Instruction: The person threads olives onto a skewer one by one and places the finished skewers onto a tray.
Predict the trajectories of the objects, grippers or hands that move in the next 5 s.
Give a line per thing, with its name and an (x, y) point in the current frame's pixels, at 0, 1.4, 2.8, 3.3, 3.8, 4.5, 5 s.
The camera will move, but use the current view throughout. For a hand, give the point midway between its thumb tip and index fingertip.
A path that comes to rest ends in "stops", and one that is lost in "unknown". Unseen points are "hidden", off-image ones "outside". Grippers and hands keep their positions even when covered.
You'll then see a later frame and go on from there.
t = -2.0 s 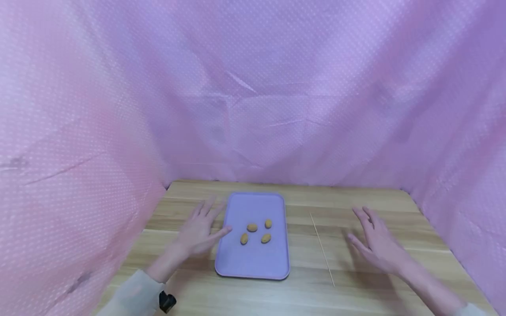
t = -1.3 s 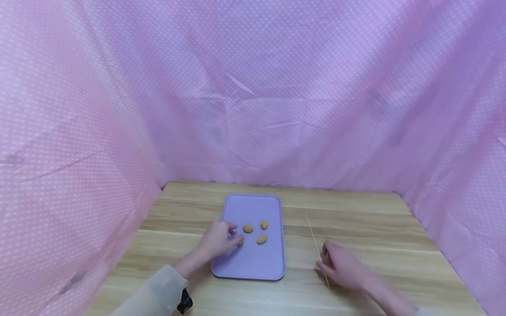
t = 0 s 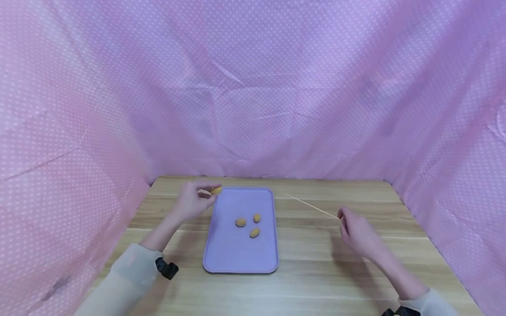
thin wooden skewer: (316, 208) (272, 202) stops
yellow olive: (217, 190) (229, 192) (230, 196) (231, 195) (232, 196) (236, 200) (238, 201)
left hand: (215, 193) (228, 194) (230, 199) (230, 197) (231, 198) (236, 202) (238, 202)
right hand: (341, 223) (302, 211) stops

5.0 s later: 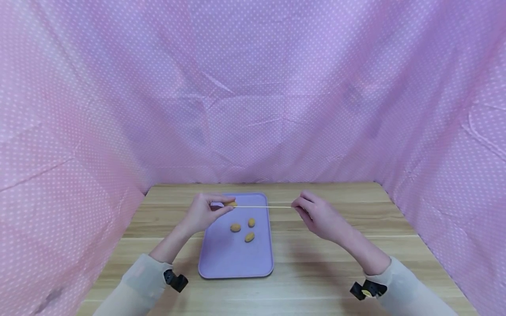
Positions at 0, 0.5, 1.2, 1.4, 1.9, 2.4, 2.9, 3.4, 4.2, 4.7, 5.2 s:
thin wooden skewer: (265, 207) (267, 203) (268, 201) (267, 201) (262, 207) (259, 211) (258, 210) (255, 211) (250, 212) (247, 214) (245, 215)
yellow olive: (231, 205) (233, 201) (234, 198) (233, 196) (232, 206) (232, 211) (233, 210) (233, 210) (233, 212) stops
left hand: (231, 206) (230, 200) (230, 199) (230, 198) (230, 210) (231, 216) (233, 215) (233, 216) (233, 217) stops
right hand: (293, 210) (296, 207) (297, 207) (295, 207) (290, 210) (289, 214) (287, 214) (284, 215) (279, 218) (276, 219) (274, 220)

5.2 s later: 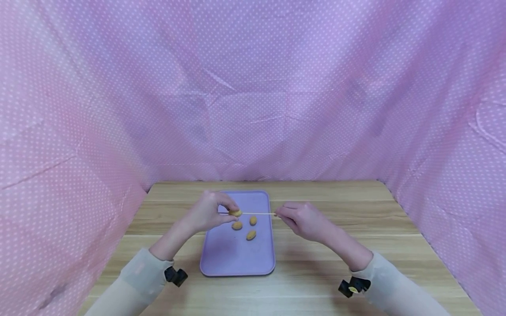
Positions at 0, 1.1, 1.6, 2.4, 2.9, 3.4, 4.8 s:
yellow olive: (236, 213) (238, 213) (241, 212) (243, 213) (245, 213) (247, 212) (255, 213)
left hand: (236, 219) (239, 219) (241, 218) (243, 218) (245, 218) (247, 217) (254, 218)

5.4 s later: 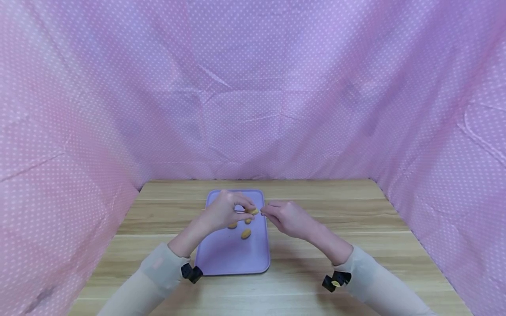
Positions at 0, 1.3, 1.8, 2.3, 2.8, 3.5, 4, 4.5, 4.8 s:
thin wooden skewer: (235, 212) (251, 203) (271, 205) (273, 211) (272, 214) (266, 204) (265, 204) (263, 206) (261, 207)
yellow olive: (251, 212) (267, 205) (286, 206) (287, 211) (287, 213) (284, 205) stops
yellow olive: (232, 226) (232, 226) (232, 226) (232, 223) (232, 212) (229, 198) (226, 200) stops
left hand: (253, 217) (244, 195) (228, 213) (231, 225) (232, 214) (226, 198) (223, 201) (222, 205) (223, 207)
right hand: (261, 216) (277, 212) (296, 213) (298, 218) (297, 220) (294, 211) stops

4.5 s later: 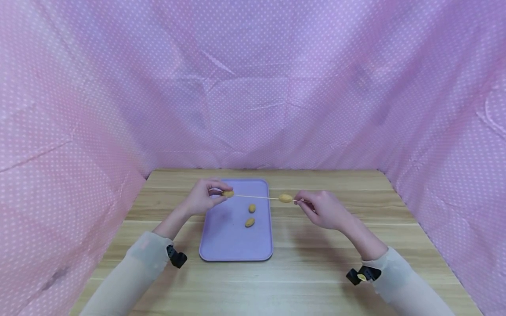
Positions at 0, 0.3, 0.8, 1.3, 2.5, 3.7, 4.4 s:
thin wooden skewer: (266, 197) (265, 198) (265, 199) (266, 199) (262, 196) (255, 196) (254, 198)
yellow olive: (285, 198) (284, 198) (285, 196) (285, 199) (282, 193) (275, 193) (275, 194)
yellow olive: (228, 194) (229, 195) (231, 195) (232, 197) (232, 194) (235, 195) (241, 195)
left hand: (226, 196) (227, 198) (230, 198) (230, 199) (230, 198) (235, 199) (239, 199)
right hand: (296, 205) (295, 205) (295, 204) (296, 205) (291, 199) (284, 199) (284, 201)

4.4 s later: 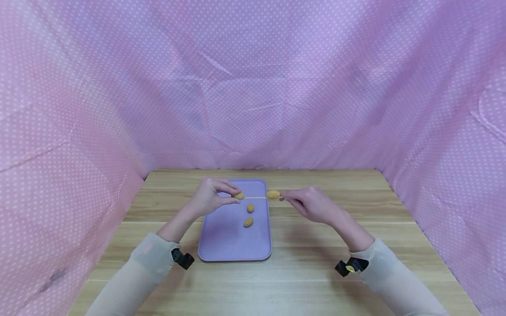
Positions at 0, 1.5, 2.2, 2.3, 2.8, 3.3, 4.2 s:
thin wooden skewer: (252, 197) (251, 197) (251, 196) (251, 197) (249, 196) (248, 196) (270, 197)
yellow olive: (274, 194) (272, 195) (271, 194) (271, 195) (270, 195) (268, 194) (288, 196)
yellow olive: (239, 195) (245, 196) (249, 195) (250, 195) (251, 196) (252, 195) (274, 195)
left hand: (237, 199) (244, 199) (249, 198) (249, 198) (251, 199) (252, 198) (241, 200)
right hand: (282, 201) (280, 201) (280, 200) (280, 201) (279, 201) (276, 201) (297, 203)

